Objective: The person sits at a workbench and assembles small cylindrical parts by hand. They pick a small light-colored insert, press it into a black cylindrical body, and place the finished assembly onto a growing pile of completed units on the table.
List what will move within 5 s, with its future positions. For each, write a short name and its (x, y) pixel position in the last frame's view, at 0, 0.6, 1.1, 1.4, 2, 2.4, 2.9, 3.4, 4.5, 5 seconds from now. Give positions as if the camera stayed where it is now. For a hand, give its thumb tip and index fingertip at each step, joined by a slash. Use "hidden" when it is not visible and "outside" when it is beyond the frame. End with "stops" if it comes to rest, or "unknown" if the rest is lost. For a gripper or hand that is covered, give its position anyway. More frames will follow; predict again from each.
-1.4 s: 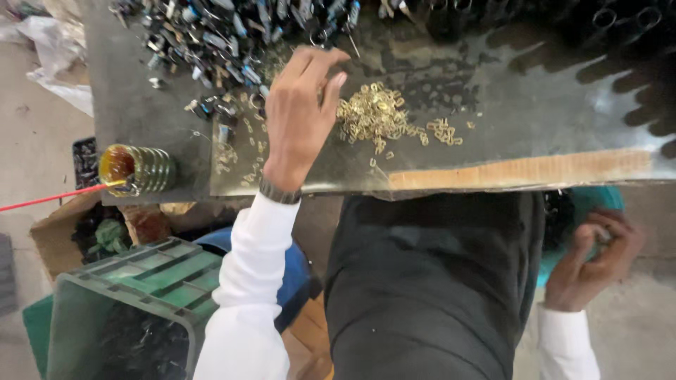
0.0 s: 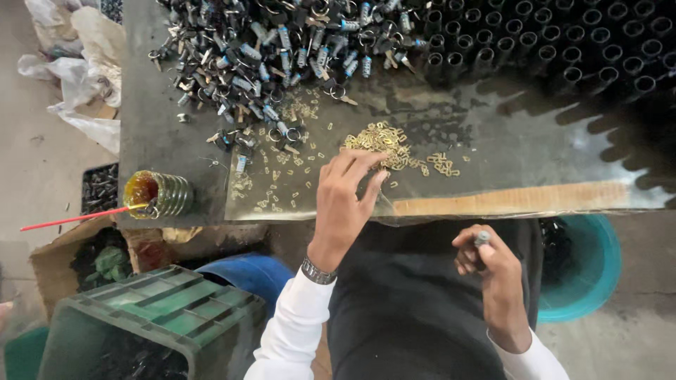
small silver-blue lock cylinder insert: (482, 240) (467, 234) (462, 225) (451, 226) (444, 243) (442, 243) (442, 245) (392, 239) (397, 236) (443, 256)
black cylindrical lock body: hidden hidden hidden hidden hidden hidden hidden hidden (465, 233) (469, 259)
left hand: (385, 177)/(386, 158) (432, 226)/(427, 187) (410, 216)/(408, 212) (408, 220)/(406, 215) (430, 241)/(427, 230) (429, 244)/(425, 234) (431, 247)/(430, 224) (394, 240)/(396, 231) (385, 241)/(384, 233) (431, 261)/(423, 253)
right hand: (482, 244)/(459, 244) (464, 243)/(444, 234) (462, 233)/(443, 227) (455, 235)/(440, 225) (455, 250)/(447, 252) (451, 251)/(443, 250) (447, 255)/(448, 253) (473, 106)/(491, 88) (484, 215)/(480, 216) (485, 239)/(480, 246)

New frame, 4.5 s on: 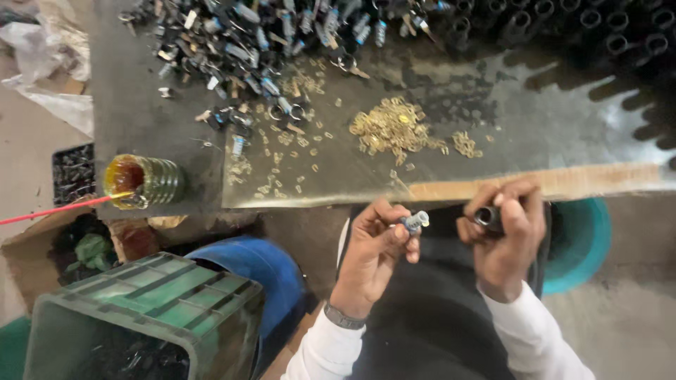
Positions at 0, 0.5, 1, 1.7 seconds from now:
small silver-blue lock cylinder insert: (415, 222) (464, 243) hidden hidden
black cylindrical lock body: (489, 218) (492, 246) (513, 282) hidden
left hand: (402, 228)/(400, 219) (451, 249)/(443, 240) (503, 288)/(522, 280) (488, 209)/(491, 201)
right hand: (513, 199)/(505, 200) (512, 224)/(504, 232) (513, 258)/(511, 277) outside

